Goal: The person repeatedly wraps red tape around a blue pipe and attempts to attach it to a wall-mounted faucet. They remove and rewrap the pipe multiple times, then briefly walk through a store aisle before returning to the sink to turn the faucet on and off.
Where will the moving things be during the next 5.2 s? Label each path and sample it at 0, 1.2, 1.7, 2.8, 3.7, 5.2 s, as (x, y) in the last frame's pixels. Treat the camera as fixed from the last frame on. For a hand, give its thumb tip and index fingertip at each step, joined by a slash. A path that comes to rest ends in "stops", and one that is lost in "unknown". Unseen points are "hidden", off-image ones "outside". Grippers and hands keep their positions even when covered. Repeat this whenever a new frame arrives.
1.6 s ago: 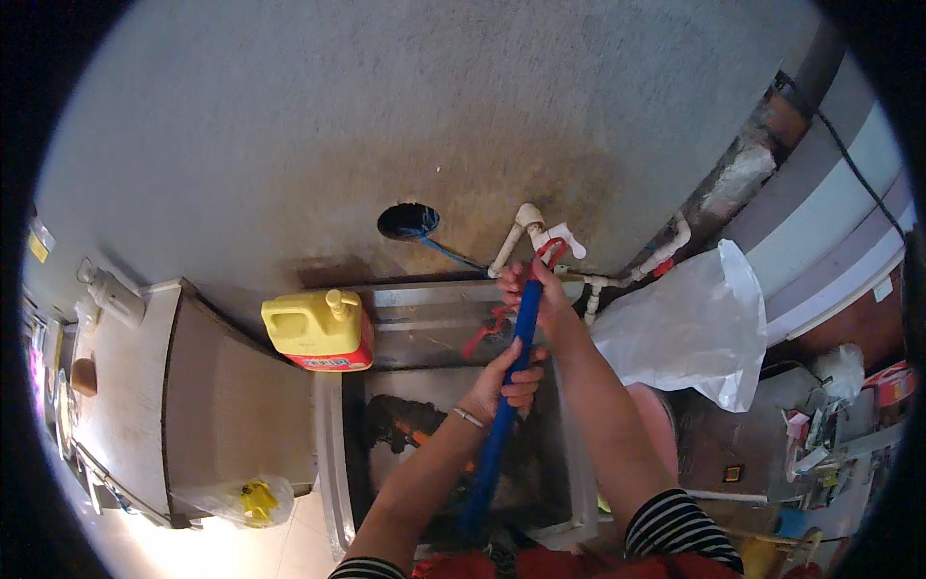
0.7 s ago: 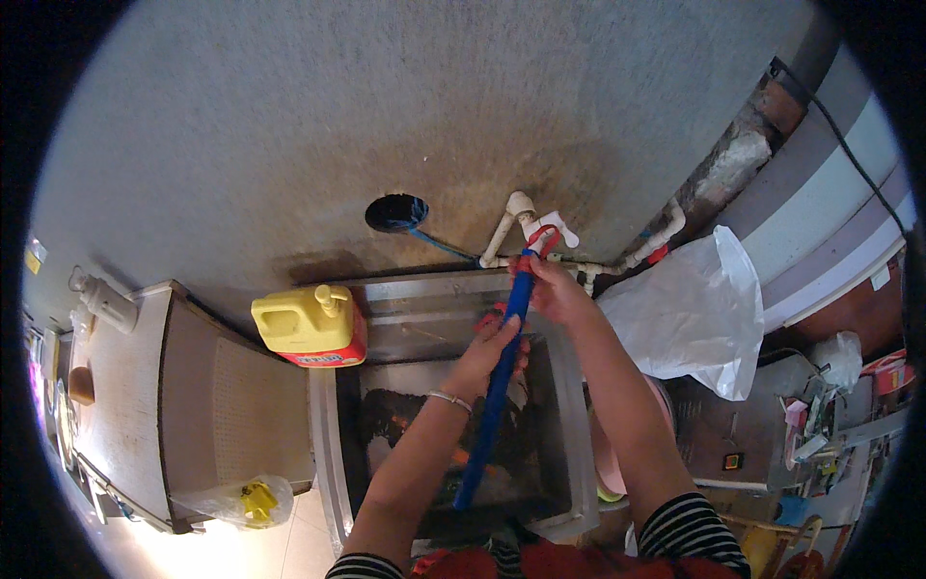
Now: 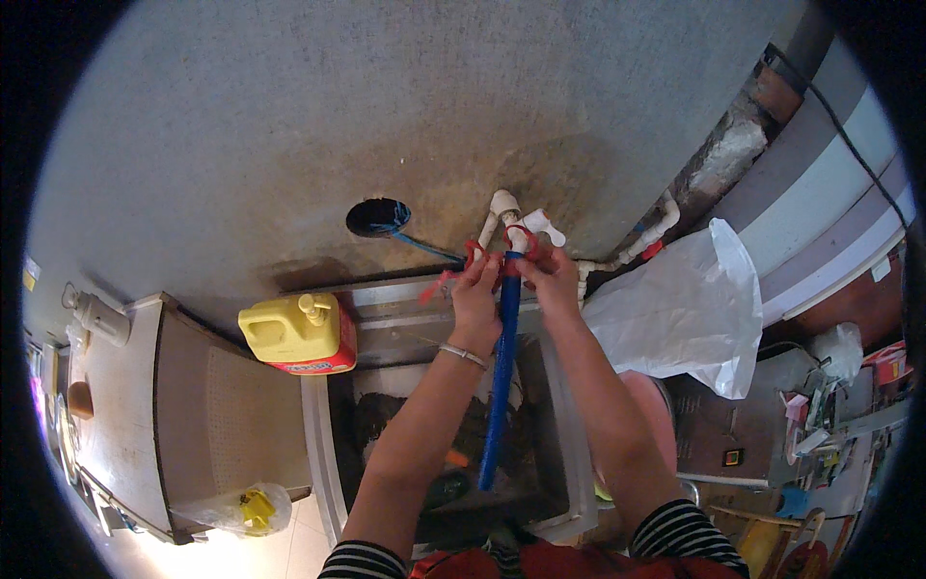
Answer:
blue hose pipe: (502, 373) (465, 381) (468, 377) (481, 382) (471, 382) (522, 391)
red tape strip: (477, 258) (482, 262) (538, 276) (513, 263) (504, 264) (519, 267)
left hand: (490, 260)/(496, 254) (508, 260)/(506, 255) (511, 252)/(510, 256) (507, 252)/(509, 252) (504, 252)/(513, 248) (465, 252)/(470, 272)
right hand: (518, 259)/(528, 248) (523, 249)/(514, 237) (561, 297)/(559, 287) (529, 266)/(530, 250) (525, 261)/(522, 241) (560, 244)/(563, 243)

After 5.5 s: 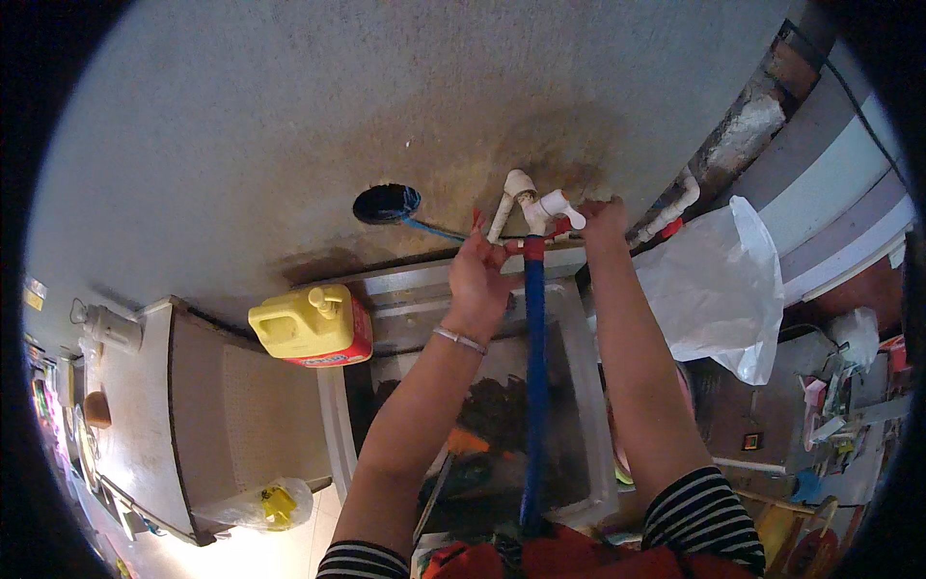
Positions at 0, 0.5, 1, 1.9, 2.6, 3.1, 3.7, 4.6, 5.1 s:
blue hose pipe: (535, 384) (517, 370) (471, 346) (519, 368) (516, 333) (512, 336) (514, 333) (534, 392) (451, 494)
red tape strip: (534, 248) (533, 249) (532, 247) (516, 247) (521, 277) (530, 261) (507, 284) (495, 408) (438, 533)
left hand: (475, 229)/(482, 249) (471, 222)/(480, 243) (483, 328)/(475, 299) (498, 369)/(488, 348) (551, 219)/(549, 205) (538, 249)/(552, 206) (545, 216)/(550, 201) (468, 359)/(460, 315) (458, 492)/(429, 463)
right hand: (586, 201)/(587, 202) (533, 309)/(521, 308) (500, 288)/(492, 287) (539, 238)/(522, 251) (544, 236)/(517, 252) (555, 240)/(517, 254) (517, 251)/(524, 245) (515, 415)/(521, 373) (430, 527)/(418, 491)

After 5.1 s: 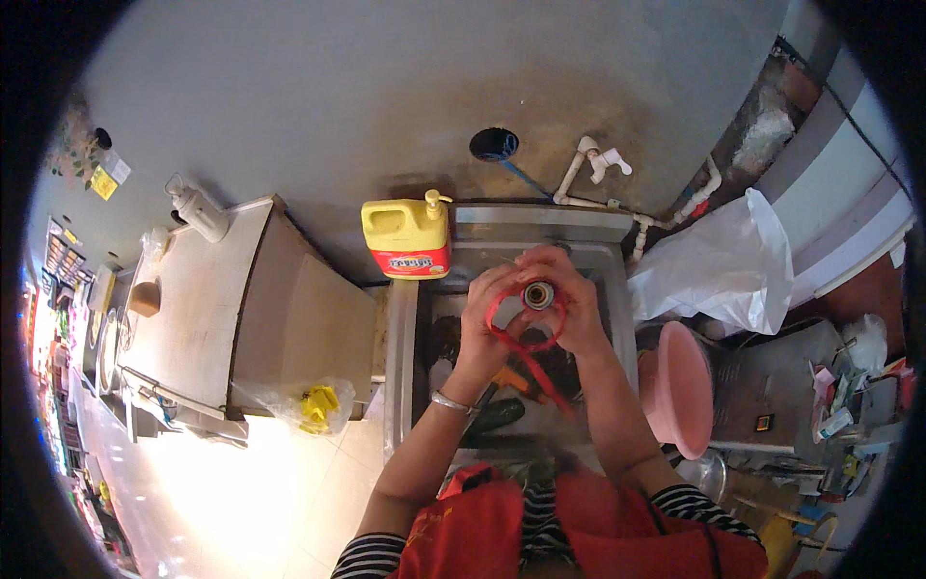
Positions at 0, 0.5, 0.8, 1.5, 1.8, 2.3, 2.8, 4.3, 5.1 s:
blue hose pipe: (537, 298) (499, 348) (508, 353) (521, 387) (542, 381) (552, 367) (559, 325) (565, 225) (564, 225)
red tape strip: (518, 342) (503, 395) (496, 406) (482, 426) (498, 421) (506, 406) (523, 345) (584, 204) (560, 191)
left hand: (535, 317)/(522, 278) (515, 358)/(509, 334) (516, 371)/(510, 344) (528, 392)/(525, 364) (545, 389)/(542, 356) (554, 379)/(549, 351) (557, 347)/(554, 314) (564, 229)/(560, 221) (575, 228)/(562, 215)
right hand: (519, 319)/(521, 274) (510, 372)/(506, 323) (530, 391)/(520, 340) (555, 407)/(536, 362) (575, 398)/(559, 359) (571, 383)/(566, 346) (553, 346)/(563, 305) (577, 196)/(581, 200) (579, 194)/(588, 194)

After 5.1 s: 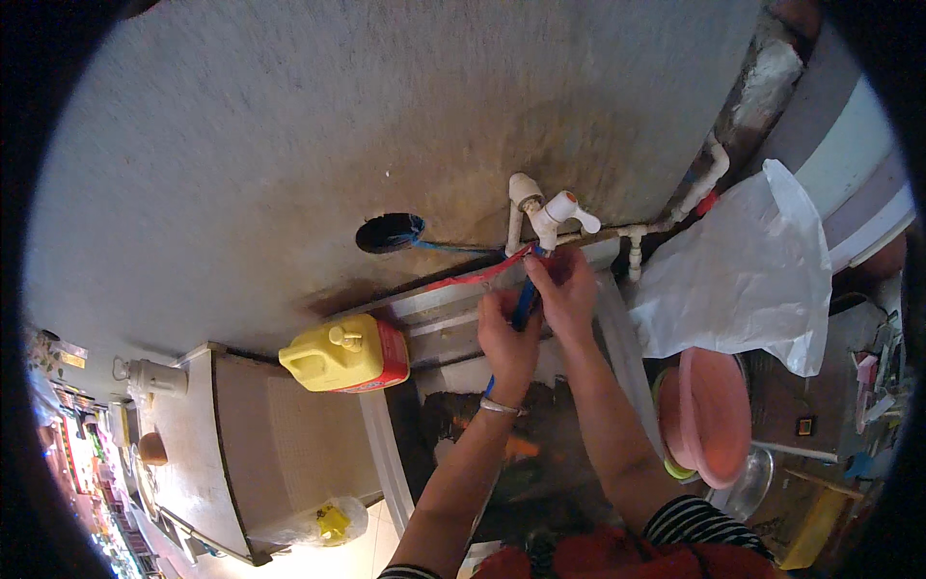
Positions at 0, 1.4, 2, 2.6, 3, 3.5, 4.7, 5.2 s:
blue hose pipe: (519, 316) (528, 361) (529, 376) (524, 355) (487, 345) (492, 360) (527, 358) (517, 357)
red tape strip: (502, 265) (544, 312) (527, 277) (525, 299) (517, 289) (533, 272) (523, 286) (536, 260)
left hand: (537, 312)/(513, 301) (527, 356)/(541, 353) (533, 358)/(531, 348) (531, 351)/(530, 345) (502, 345)/(496, 339) (493, 325)/(517, 340) (529, 344)/(534, 336) (517, 338)/(538, 343)
right hand: (529, 264)/(545, 253) (561, 255)/(527, 246) (548, 259)/(531, 256) (541, 277)/(538, 265) (549, 260)/(526, 244) (550, 261)/(528, 252) (532, 261)/(534, 251) (563, 256)/(533, 241)

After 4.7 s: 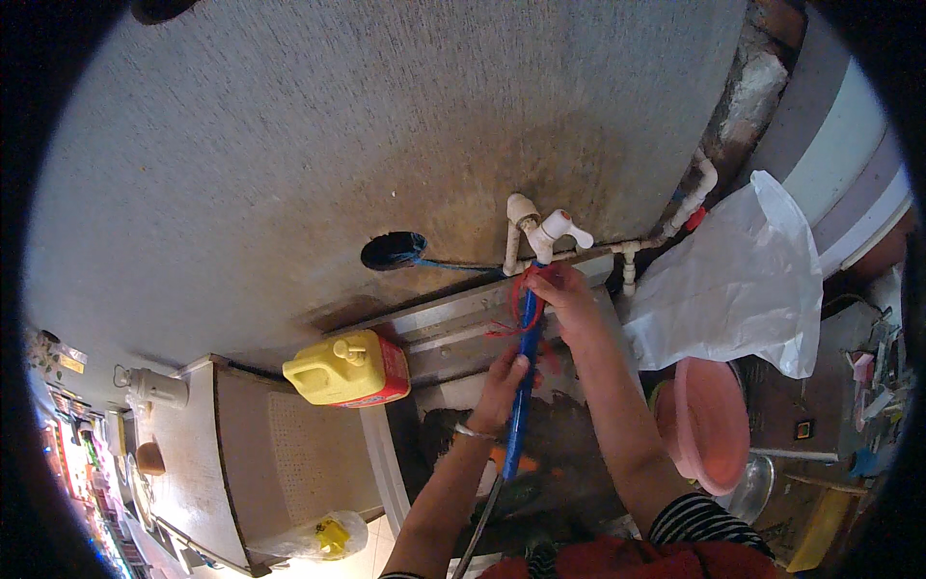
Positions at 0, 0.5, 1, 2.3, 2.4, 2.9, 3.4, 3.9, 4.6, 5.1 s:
blue hose pipe: (525, 371) (516, 369) (528, 334) (523, 375) (522, 374) (519, 344) (528, 374) (524, 381) (517, 381) (494, 404)
red tape strip: (521, 301) (533, 276) (543, 270) (542, 273) (540, 271) (532, 273) (552, 259) (538, 272) (530, 287) (516, 384)
left hand: (527, 357)/(532, 350) (516, 351)/(536, 356) (532, 340)/(531, 338) (509, 341)/(540, 341) (510, 340)/(541, 341) (530, 336)/(526, 323) (530, 330)/(543, 325) (527, 322)/(535, 315) (529, 339)/(526, 328) (502, 407)/(476, 398)
right hand: (529, 278)/(531, 268) (558, 272)/(530, 259) (530, 277)/(547, 251) (584, 286)/(587, 257) (577, 285)/(574, 255) (549, 275)/(530, 260) (519, 272)/(540, 251) (552, 269)/(532, 256) (562, 261)/(560, 251) (605, 363)/(618, 344)

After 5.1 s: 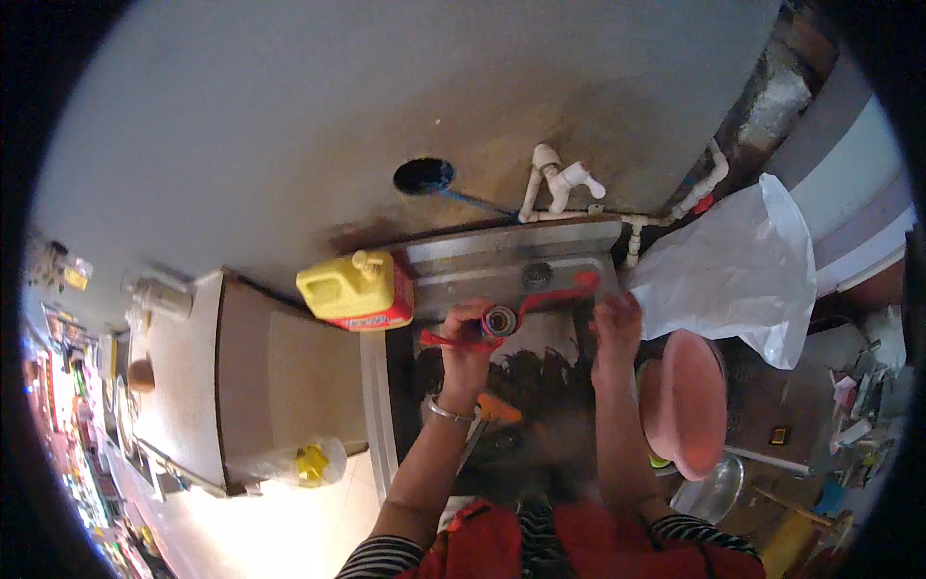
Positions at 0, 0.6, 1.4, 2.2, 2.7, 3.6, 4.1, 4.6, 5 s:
blue hose pipe: (498, 324) (446, 457) (476, 545) (487, 456) (522, 316) (537, 240) (511, 294) (520, 289) (527, 308)
red tape strip: (521, 308) (486, 465) (473, 556) (504, 468) (535, 326) (549, 231) (546, 243) (523, 211) (552, 227)
left hand: (504, 329)/(483, 315) (481, 447)/(464, 438) (492, 523)/(468, 506) (506, 458)/(487, 434) (533, 330)/(520, 314) (540, 255)/(528, 231) (526, 268)/(535, 263) (534, 268)/(530, 258) (533, 283)/(542, 285)
right hand: (604, 304)/(617, 292) (515, 497)/(516, 491) (490, 576)/(492, 566) (485, 495)/(511, 482) (526, 302)/(559, 280) (548, 221)/(567, 206) (568, 222)/(601, 208) (547, 216)/(552, 210) (568, 216)/(550, 205)

